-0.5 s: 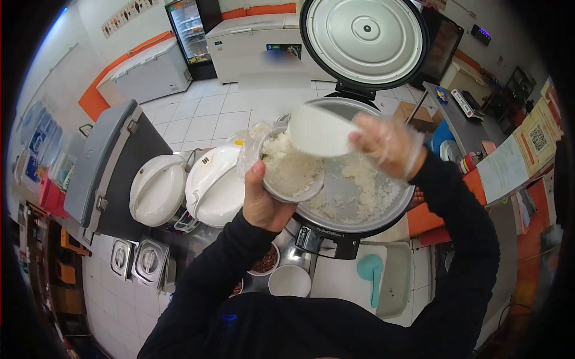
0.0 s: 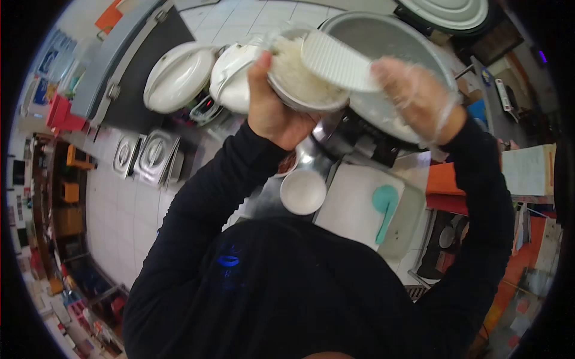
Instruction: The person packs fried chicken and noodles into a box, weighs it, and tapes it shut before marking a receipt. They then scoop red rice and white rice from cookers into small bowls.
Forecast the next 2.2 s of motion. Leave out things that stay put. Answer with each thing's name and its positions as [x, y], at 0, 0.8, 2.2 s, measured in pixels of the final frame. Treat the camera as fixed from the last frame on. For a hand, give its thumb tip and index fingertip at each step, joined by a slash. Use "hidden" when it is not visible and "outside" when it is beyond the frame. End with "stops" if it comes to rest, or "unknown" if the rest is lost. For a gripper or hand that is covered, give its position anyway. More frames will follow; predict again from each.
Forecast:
small white plastic-lined bowl: [305, 74] [268, 192] [267, 204]
white rice paddle: [341, 65] [338, 192] [317, 186]
left hand: [253, 53]/[315, 45] [281, 210]/[273, 178] [241, 198]/[266, 188]
right hand: [375, 80]/[380, 84] [347, 208]/[350, 203] [334, 200]/[337, 200]

